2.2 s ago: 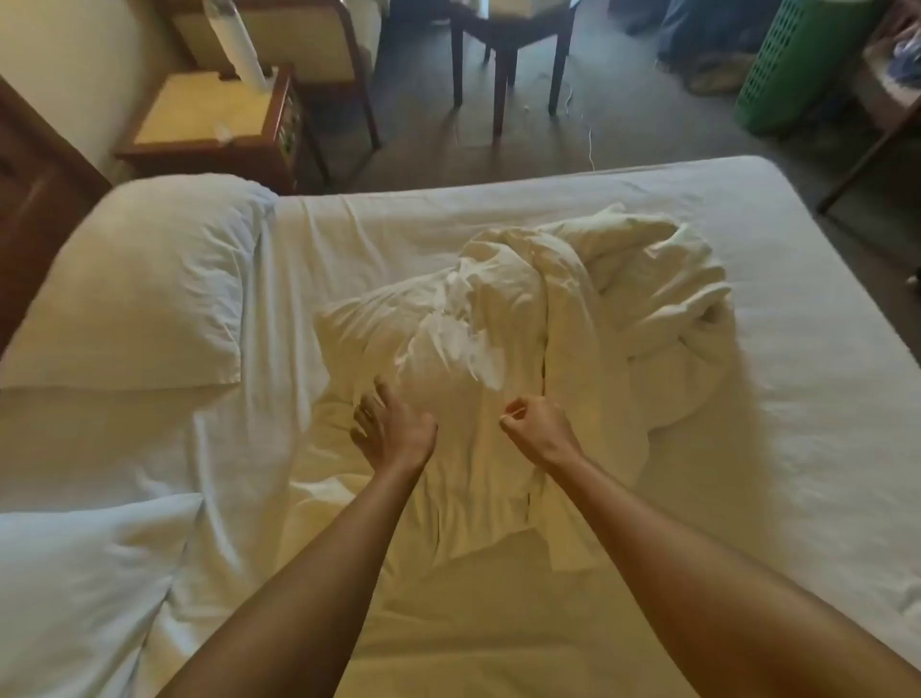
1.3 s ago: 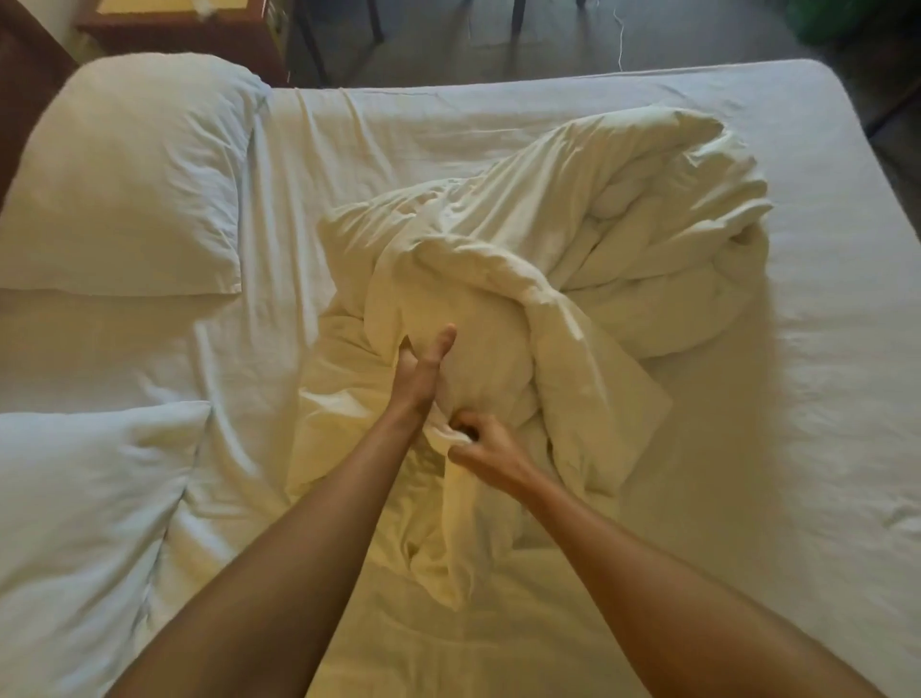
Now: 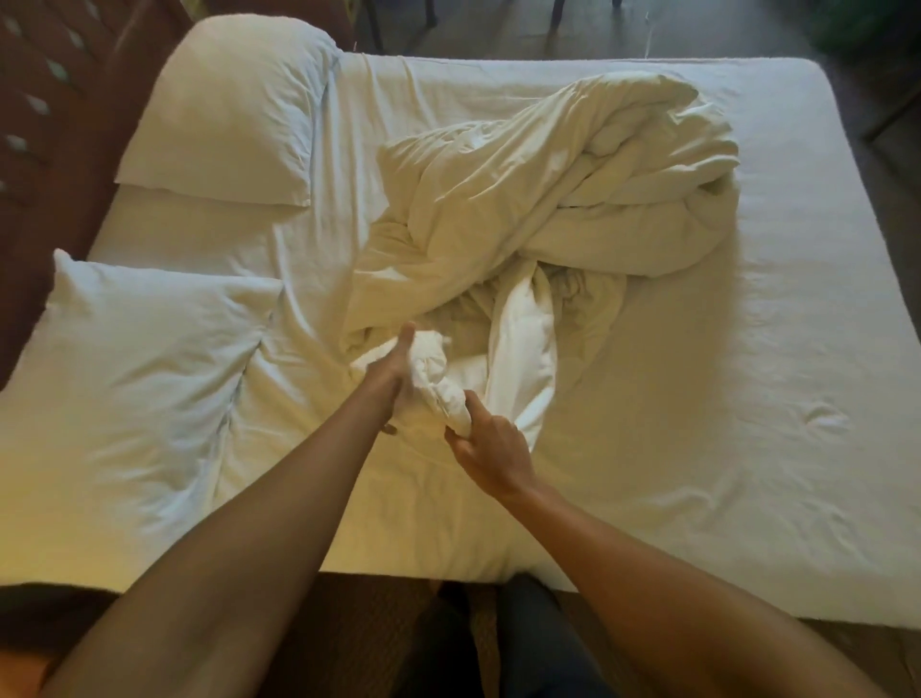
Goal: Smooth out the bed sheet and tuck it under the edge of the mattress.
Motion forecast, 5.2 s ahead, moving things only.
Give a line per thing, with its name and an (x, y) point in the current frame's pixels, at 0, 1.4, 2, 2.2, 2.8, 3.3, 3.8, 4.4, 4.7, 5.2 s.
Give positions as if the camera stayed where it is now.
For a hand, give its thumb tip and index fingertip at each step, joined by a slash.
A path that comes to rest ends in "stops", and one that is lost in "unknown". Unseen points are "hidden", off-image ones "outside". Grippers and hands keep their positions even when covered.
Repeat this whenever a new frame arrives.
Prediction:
cream white duvet: (518, 230) (436, 249) (298, 255) (255, 263) (144, 402) (138, 406) (192, 419) (228, 362) (228, 362) (212, 389)
left hand: (413, 325)/(397, 371) (195, 424)/(190, 436) outside/(8, 463) outside outside outside outside (46, 510)/(49, 493) (156, 536)/(166, 515) (197, 517)/(194, 473)
right hand: (448, 428)/(458, 395) (268, 296)/(258, 285) (88, 315)/(95, 311) (37, 333)/(42, 338) outside outside (9, 394)/(20, 380) (103, 447)/(100, 448) (222, 499)/(220, 500) (249, 458)/(254, 457)

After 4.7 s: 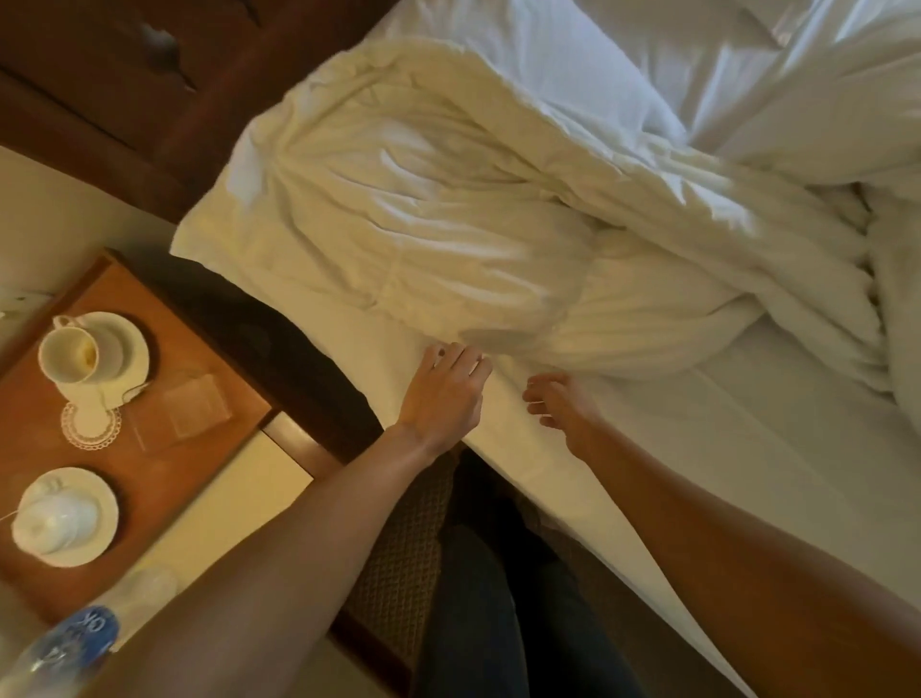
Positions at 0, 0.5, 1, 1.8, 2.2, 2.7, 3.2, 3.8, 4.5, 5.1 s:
cream white duvet: (648, 245) (598, 249) (644, 272) (711, 304) (708, 292) (725, 303) (775, 339) (808, 338) (813, 398) (789, 396)
left hand: (467, 387)/(480, 367) (472, 369)/(502, 324) (525, 370)/(556, 338) (583, 419)/(637, 384) (567, 407)/(621, 377) (569, 394)/(622, 368) (654, 426)/(735, 405) (666, 455)/(748, 443) (618, 491)/(672, 483) (643, 370)/(668, 338)
right hand: (537, 387)/(526, 383) (561, 348)/(555, 345) (611, 415)/(630, 407) (643, 445)/(639, 430) (634, 408)/(628, 397) (746, 421)/(748, 416) (741, 456)/(729, 440) (769, 424)/(732, 402) (737, 495)/(697, 487) (743, 482)/(727, 499)

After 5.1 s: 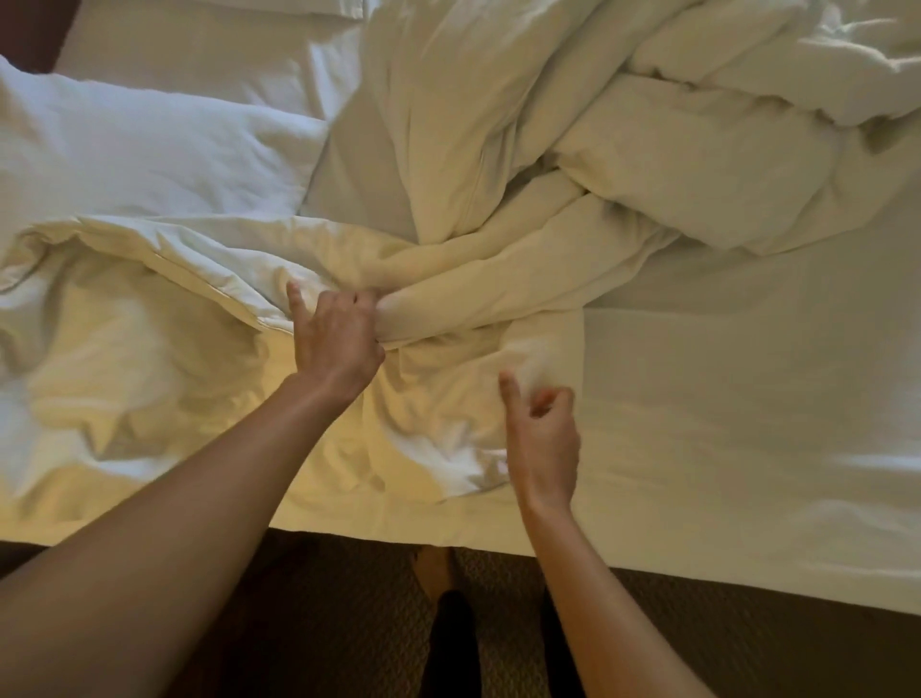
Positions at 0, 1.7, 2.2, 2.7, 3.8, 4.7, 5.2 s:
cream white duvet: (489, 259) (359, 215) (343, 216) (344, 277) (173, 255) (297, 218) (327, 251)
left hand: (358, 334)/(368, 288) outside outside/(57, 486) outside outside (284, 455)/(300, 400) (324, 412)/(336, 347)
right hand: (511, 373)/(530, 401) (88, 115)/(82, 145) (151, 263)/(169, 266) (147, 308)/(166, 294) outside (349, 392)/(353, 394) (367, 386)/(382, 374)

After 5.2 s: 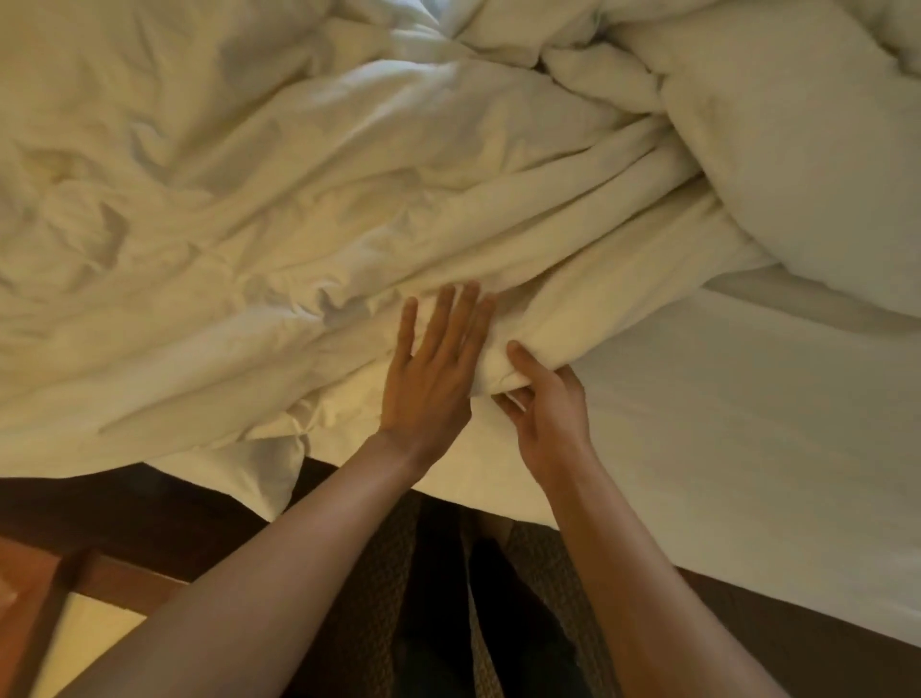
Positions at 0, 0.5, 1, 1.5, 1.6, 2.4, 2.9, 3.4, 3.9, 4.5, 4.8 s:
cream white duvet: (489, 173) (527, 190) (608, 219) (625, 254) (636, 255) (696, 311) (711, 323) (749, 347) (760, 353) outside outside
left hand: (443, 365)/(479, 294) (433, 457)/(479, 380) (623, 473)/(664, 397) (618, 516)/(675, 443) (621, 510)/(676, 436) (773, 581)/(788, 507) (781, 592)/(764, 519) (776, 620)/(820, 544) (800, 611)/(847, 560) (891, 631)/(899, 570) outside
right hand: (508, 347)/(516, 334) (693, 307)/(675, 323) (712, 435)/(690, 428) (796, 327)/(764, 342) (839, 352)/(815, 353) (814, 445)/(871, 411) outside/(906, 441) outside (852, 492)/(899, 474) outside outside

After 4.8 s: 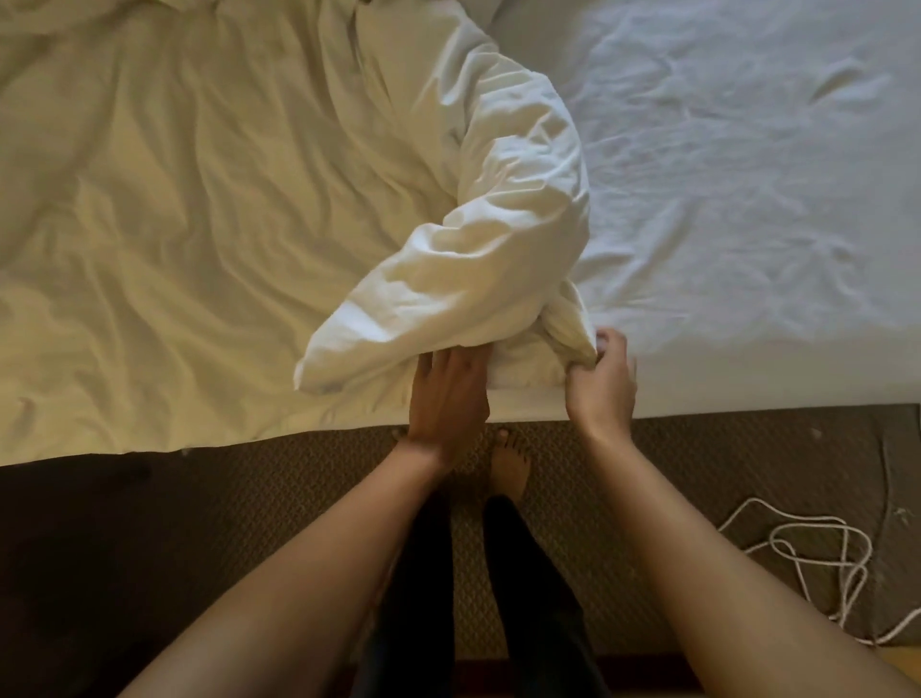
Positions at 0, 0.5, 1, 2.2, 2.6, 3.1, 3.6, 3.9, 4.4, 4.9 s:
cream white duvet: (288, 216) (295, 236) (318, 229) (366, 239) (443, 201) (425, 230) (446, 227) (468, 225) (486, 233) (549, 237)
left hand: (458, 393)/(479, 337) (482, 421)/(487, 363) (478, 429)/(485, 362) (533, 387)/(571, 300) (580, 392)/(623, 304) (665, 374)/(715, 289) (697, 394)/(724, 333) (824, 298)/(907, 221) (810, 359)/(893, 288) outside
right hand: (582, 369)/(585, 341) (529, 261)/(544, 239) (630, 269)/(621, 284) (684, 282)/(649, 285) (855, 231)/(848, 189) (869, 267)/(819, 262) outside outside outside outside

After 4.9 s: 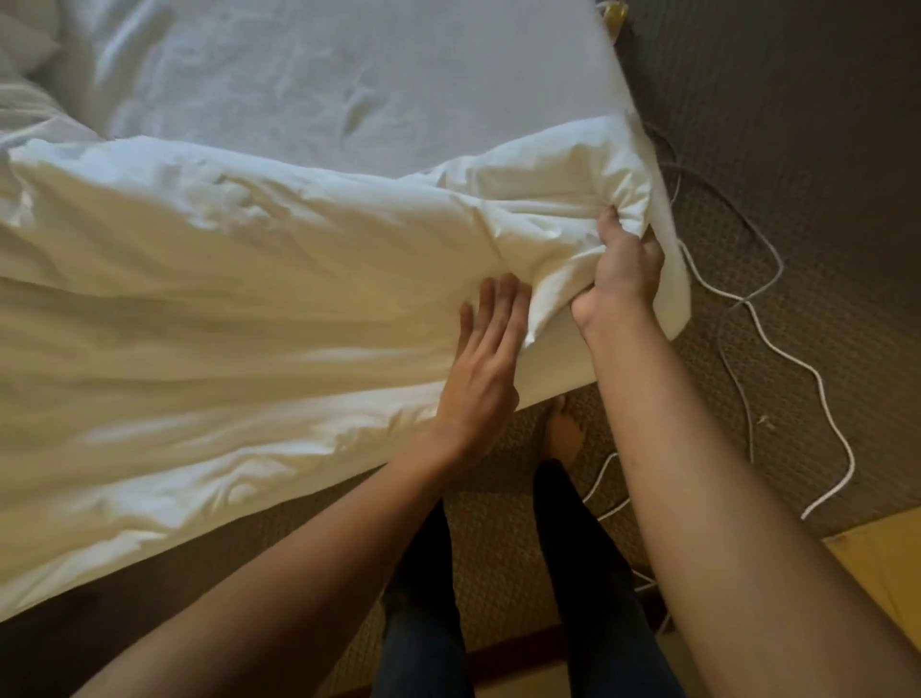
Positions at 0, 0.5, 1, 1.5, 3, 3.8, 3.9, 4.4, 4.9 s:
cream white duvet: (245, 324) (326, 310) (358, 296) (346, 298) (42, 201) stops
left hand: (481, 383)/(514, 288) (618, 393)/(639, 318) (681, 384)/(707, 313) (651, 412)/(674, 349) outside outside outside outside outside/(822, 18)
right hand: (594, 212)/(606, 204) (717, 274)/(719, 257) (833, 230)/(837, 218) (732, 326)/(734, 333) outside outside outside outside outside

